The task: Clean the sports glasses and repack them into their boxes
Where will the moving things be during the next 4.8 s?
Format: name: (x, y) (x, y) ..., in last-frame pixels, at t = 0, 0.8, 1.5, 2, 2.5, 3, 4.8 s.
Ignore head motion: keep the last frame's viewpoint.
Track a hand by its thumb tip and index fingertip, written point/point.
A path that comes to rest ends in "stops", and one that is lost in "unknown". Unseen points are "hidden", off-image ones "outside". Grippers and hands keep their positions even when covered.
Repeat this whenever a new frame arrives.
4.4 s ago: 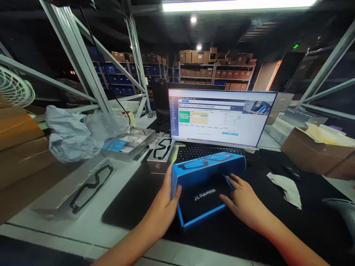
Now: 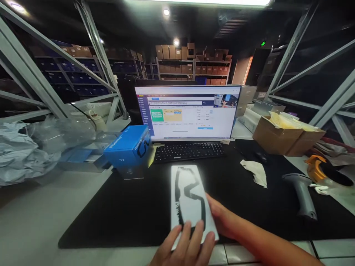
silver glasses box sleeve: (190, 201) (188, 185) (183, 192) (175, 209) (169, 217) (170, 191) (104, 190)
silver inner box tray: hidden hidden hidden hidden (218, 185) (212, 181) hidden
left hand: (213, 245)/(217, 238) (175, 203)/(171, 170) (165, 204)/(165, 176) (157, 191)/(166, 206) (152, 197)/(161, 220) (146, 220)/(145, 181) (114, 208)/(99, 174)
right hand: (212, 206)/(189, 192) (220, 170)/(209, 171) (212, 193)/(211, 184) (210, 184)/(213, 190) (218, 174)/(223, 179) (223, 184)/(218, 167) unknown

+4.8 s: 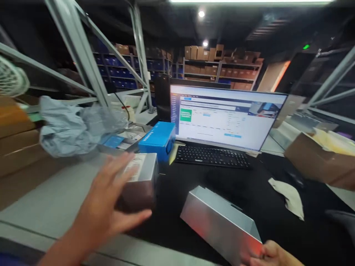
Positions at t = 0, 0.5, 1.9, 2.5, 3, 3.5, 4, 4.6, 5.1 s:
silver inner box tray: hidden (226, 231) (214, 216) (214, 219) (203, 226) (208, 215) (208, 213) (214, 201) (206, 178)
black zippered glasses case: (223, 185) (223, 185) (223, 185) (223, 185) (223, 185) (223, 185) (223, 185) (227, 178) (238, 174)
blue and white leaflet packet: hidden (212, 219) (212, 219) (212, 219) (209, 222) (207, 221) (206, 220) (213, 204) (208, 175)
left hand: (149, 203)/(145, 168) (190, 241)/(186, 245) (189, 230)/(185, 238) (195, 244)/(190, 249) outside/(215, 238) (196, 259)/(195, 253) (198, 259)/(195, 255) (189, 217)/(189, 222) (210, 196)/(207, 175)

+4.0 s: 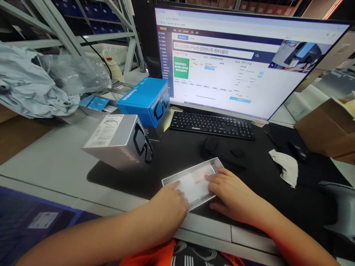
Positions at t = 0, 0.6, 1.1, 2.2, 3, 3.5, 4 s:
silver inner box tray: (194, 184) (202, 170) (200, 141) (205, 140) stops
black zippered glasses case: (222, 151) (223, 147) (236, 144) (211, 171) (191, 148) (196, 174) (207, 192)
grey drawstring pouch: hidden hidden hidden hidden (187, 139) (202, 163) (207, 172)
blue and white leaflet packet: (195, 185) (204, 172) (203, 143) stops
left hand: (185, 213)/(183, 209) (179, 181)/(178, 185) (201, 165)/(200, 144) (210, 186)/(207, 150) (172, 127)/(187, 130) (205, 198)/(199, 173) (210, 196)/(209, 193)
right hand: (211, 208)/(212, 198) (236, 156)/(234, 143) (253, 156)/(240, 141) (242, 171)/(233, 175) (215, 182)/(201, 180) (210, 177)/(213, 150) (215, 184)/(208, 160)

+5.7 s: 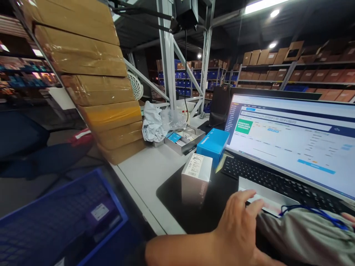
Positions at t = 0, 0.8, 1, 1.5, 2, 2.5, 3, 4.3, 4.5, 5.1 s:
grey drawstring pouch: hidden (287, 249) (277, 234) (270, 234) (271, 241) (286, 224) (264, 216) (261, 219) stops
black sports glasses: hidden hidden hidden hidden hidden outside outside (288, 212) (274, 200) (340, 201)
left hand: outside/(264, 202) (282, 264)/(273, 247) (260, 222)/(265, 219) (277, 245)/(263, 210) outside/(275, 212) (270, 216)/(264, 211) (252, 208)/(255, 196) (250, 198)/(251, 203) (249, 195)/(249, 203) (263, 208)/(261, 196)

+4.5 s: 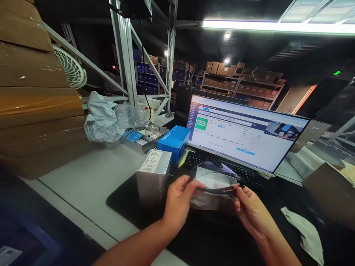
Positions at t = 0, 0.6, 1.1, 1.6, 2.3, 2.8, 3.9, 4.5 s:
black sports glasses: (215, 180) (247, 170) (215, 163) (247, 169) (255, 185) (248, 169) (258, 175) (256, 179)
white cleaning cloth: (305, 233) (305, 233) (305, 233) (305, 233) (302, 217) (249, 188) (256, 195) (243, 197)
left hand: (196, 179)/(198, 187) (205, 187)/(208, 179) (222, 173)/(216, 167) (237, 174)/(234, 163) (234, 196)/(252, 182) (229, 187)/(238, 167) (236, 198)/(257, 178) (231, 195)/(247, 172)
right hand: (237, 187)/(231, 188) (275, 202)/(272, 209) (230, 205)/(225, 211) (259, 191)/(253, 185) (303, 194)/(301, 203) (261, 208)/(241, 206) (259, 198)/(277, 216) (248, 200)/(264, 225)

